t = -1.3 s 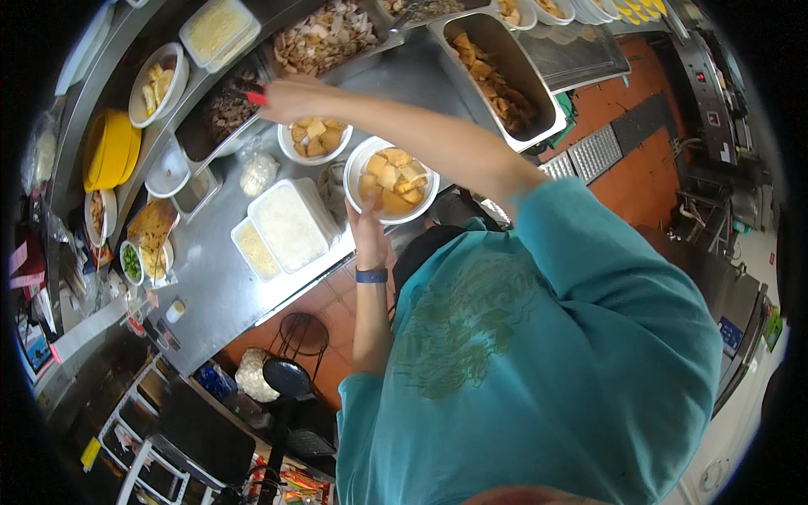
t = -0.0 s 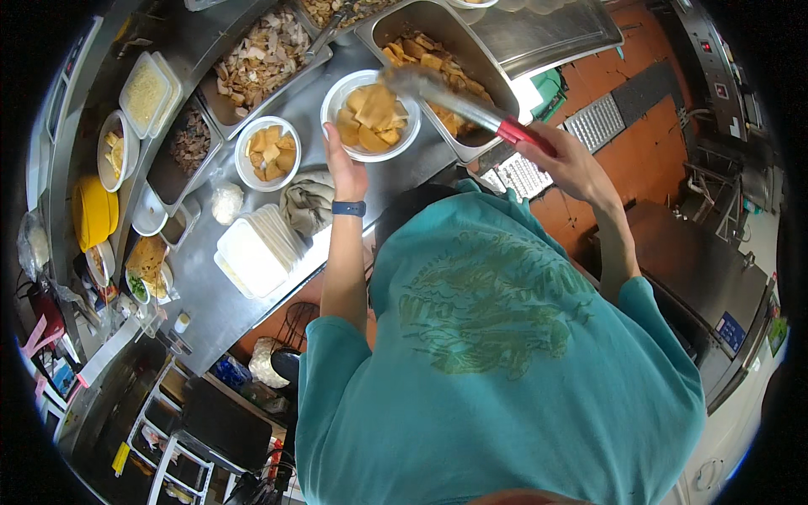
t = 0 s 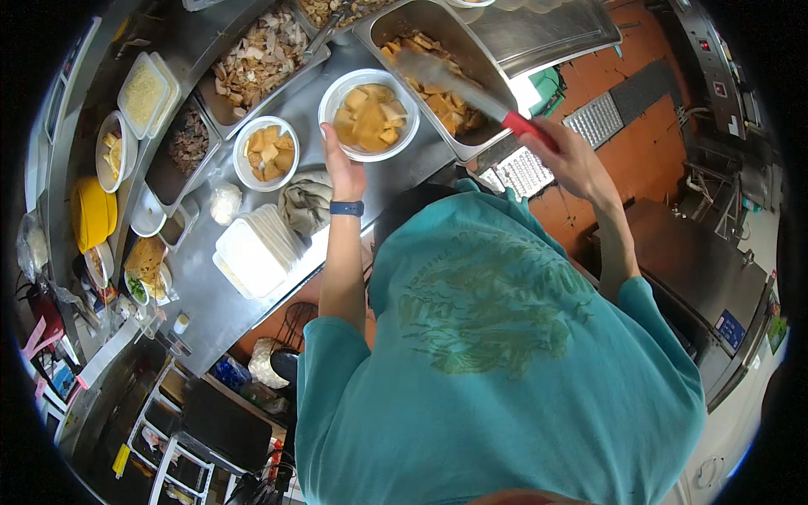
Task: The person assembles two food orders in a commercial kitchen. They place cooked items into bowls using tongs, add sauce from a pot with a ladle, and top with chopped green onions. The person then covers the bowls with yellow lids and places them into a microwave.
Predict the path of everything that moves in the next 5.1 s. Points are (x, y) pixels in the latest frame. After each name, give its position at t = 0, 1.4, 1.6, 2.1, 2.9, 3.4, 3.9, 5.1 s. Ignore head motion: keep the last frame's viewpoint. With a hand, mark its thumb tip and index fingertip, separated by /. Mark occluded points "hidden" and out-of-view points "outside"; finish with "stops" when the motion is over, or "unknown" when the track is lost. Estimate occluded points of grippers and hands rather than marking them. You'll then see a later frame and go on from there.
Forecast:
metal tongs with red handles: (477, 98) (485, 96) (482, 93) (512, 94) (495, 98) (495, 103) (506, 89) (432, 157)
right hand: (525, 136)/(527, 136) (517, 115)/(528, 111) (511, 112)/(519, 101) (542, 110)/(544, 118) (525, 113)/(536, 98) (553, 127)/(556, 116) (537, 94)/(547, 98) (468, 176)/(472, 147)

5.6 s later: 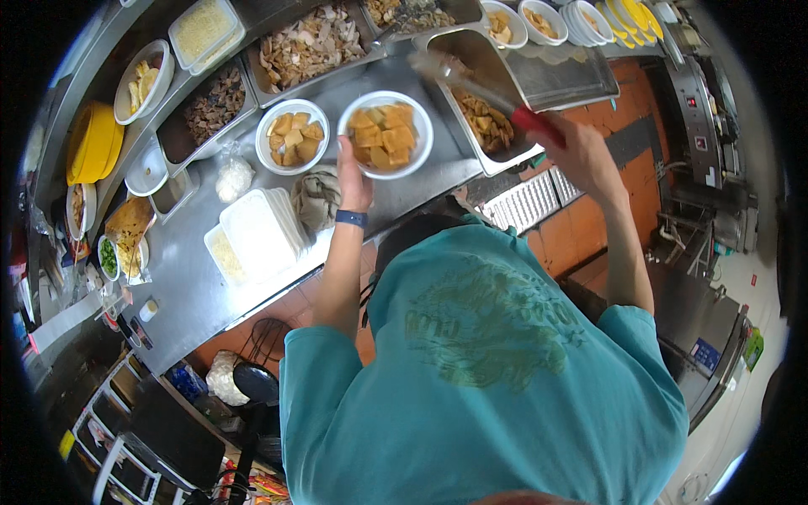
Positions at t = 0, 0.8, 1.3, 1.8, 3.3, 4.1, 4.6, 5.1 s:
white plastic food bowl: (385, 135) (390, 112) (393, 98) (395, 93) (384, 107) (381, 112) (373, 118) (369, 118)
metal tongs with red handles: (490, 98) (419, 0) (476, 18) (465, 96) (443, 5) (458, 120) (434, 11) outside
right hand: (531, 133)/(536, 118) (418, 12)/(429, 17) (482, 20)/(486, 35) (501, 125)/(511, 121) (457, 5)/(459, 19) (504, 146)/(509, 124) (455, 20)/(469, 13) outside/(461, 4)

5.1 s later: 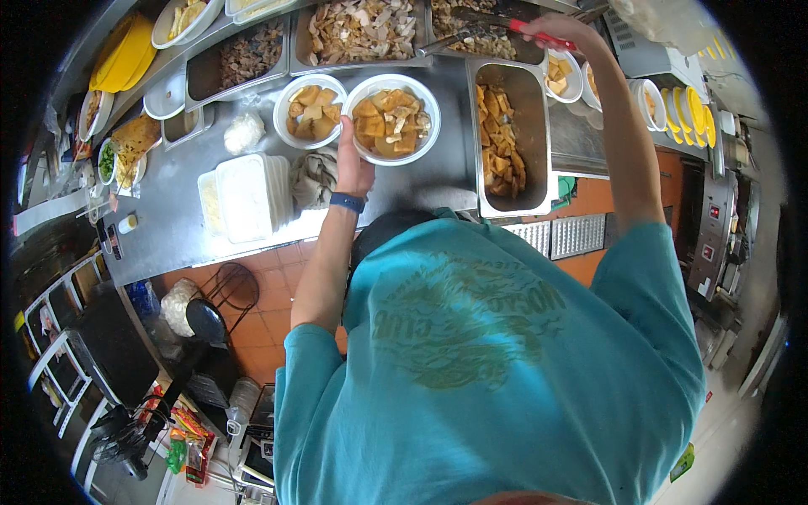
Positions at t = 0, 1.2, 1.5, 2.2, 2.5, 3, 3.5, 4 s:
white plastic food bowl: (391, 120) (381, 124) (376, 124) (366, 105) (365, 111) (372, 129) (343, 155) (185, 194)
metal tongs with red handles: (508, 24) (429, 63) (381, 22) (433, 65) (399, 124) (412, 132) (386, 70) (269, 47)
left hand: (342, 116)/(367, 107) (332, 121)/(357, 108) (324, 123)/(350, 109) (314, 107)/(339, 95) (311, 111)/(338, 97) (321, 122)/(346, 109) (272, 165)/(309, 141) (147, 231)/(167, 197)
right hand: (520, 28)/(529, 39) (456, 97)/(485, 85) (385, 35)/(417, 38) (472, 97)/(491, 112) (439, 157)/(460, 143) (437, 170)/(455, 149) (436, 130)/(449, 109) (269, 41)/(306, 41)

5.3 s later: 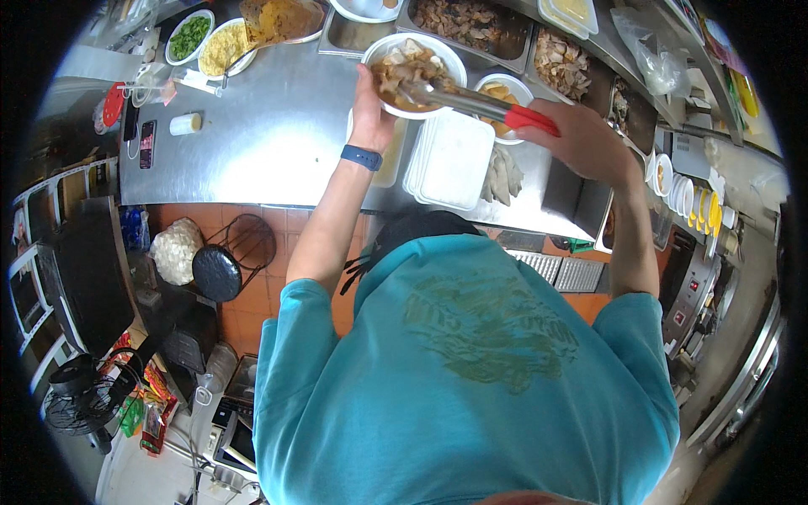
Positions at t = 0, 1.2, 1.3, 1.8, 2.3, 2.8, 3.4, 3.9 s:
white plastic food bowl: (413, 74) (330, 185) (314, 260) (364, 427) (402, 451) (395, 476) (406, 486) (409, 485)
metal tongs with red handles: (482, 106) (589, 108) hidden hidden hidden hidden hidden hidden
metal tongs with red handles: hidden hidden (413, 480) (413, 480) (410, 477) (372, 499) (373, 497) outside
left hand: (355, 68)/(385, 62) (282, 235)/(300, 196) (282, 310)/(289, 266) (381, 446)/(364, 431) (426, 458)/(409, 450) (419, 482)/(405, 475) (427, 489)/(418, 482) (430, 487)/(423, 481)
right hand: (526, 133)/(533, 116) (583, 81)/(594, 73) (553, 58)/(560, 43) (356, 465)/(354, 468) (400, 476)/(400, 474) (367, 498)/(359, 499) (366, 498)/(359, 498) outside/(342, 504)

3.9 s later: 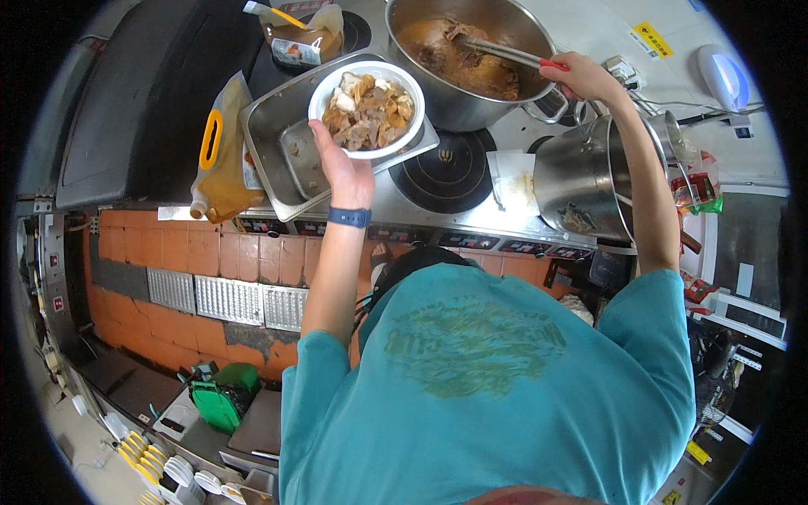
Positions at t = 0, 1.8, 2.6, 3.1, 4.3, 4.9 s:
white plastic food bowl: (366, 110) (370, 115) (375, 105) (376, 109) (295, 213) (428, 223)
metal tongs with red handles: (515, 56) (462, 59) (509, 68) (495, 67) (370, 142) (356, 147)
long metal ladle with wooden handle: (669, 227) (669, 227) (669, 227) (669, 227) hidden (643, 215)
left hand: (312, 123)/(329, 107) (316, 128)/(343, 108) (321, 117)/(349, 100) (321, 118)/(349, 100) (241, 244)/(261, 213) (386, 229)/(406, 207)
right hand: (539, 69)/(548, 77) (482, 67)/(506, 74) (532, 88)/(540, 95) (521, 82)/(528, 84) (388, 155)/(398, 137) (672, 234)/(676, 228)

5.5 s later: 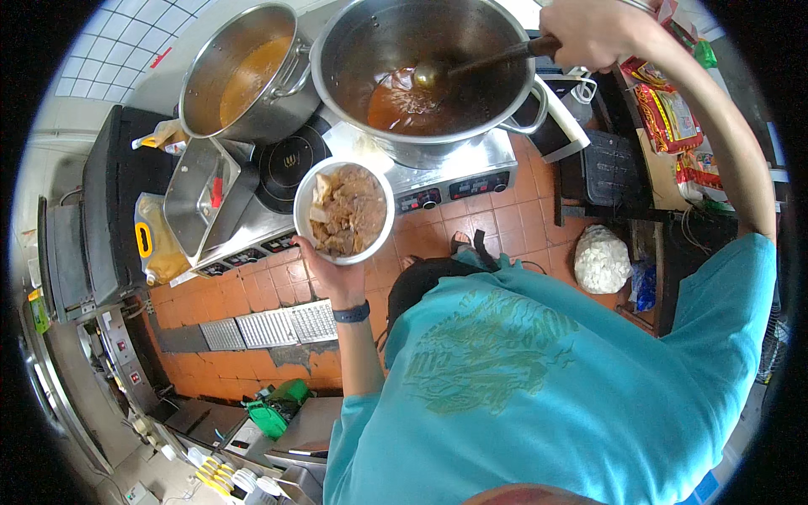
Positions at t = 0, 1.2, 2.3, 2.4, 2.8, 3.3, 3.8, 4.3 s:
white plastic food bowl: (343, 210) (336, 160) (334, 161) (332, 164) (331, 177) (335, 177) (341, 172) (344, 172)
long metal ladle with wooden handle: (490, 61) (573, 67) (539, 58) (538, 60) (477, 75) (485, 95) (532, 65) (554, 92)
left hand: (295, 239)/(312, 213) (270, 181)/(304, 150) (267, 183)/(303, 149) (267, 187)/(300, 153) (271, 202)/(300, 169) (275, 202)/(305, 168) (279, 191)/(311, 159) (272, 186)/(314, 154)
right hand: (569, 60)/(584, 55) (763, 214)/(760, 154) (718, 189)/(713, 140) (690, 144)/(679, 97) (544, 70)/(558, 65) (555, 92)/(548, 88) (707, 136)/(695, 96) (753, 243)/(742, 192)

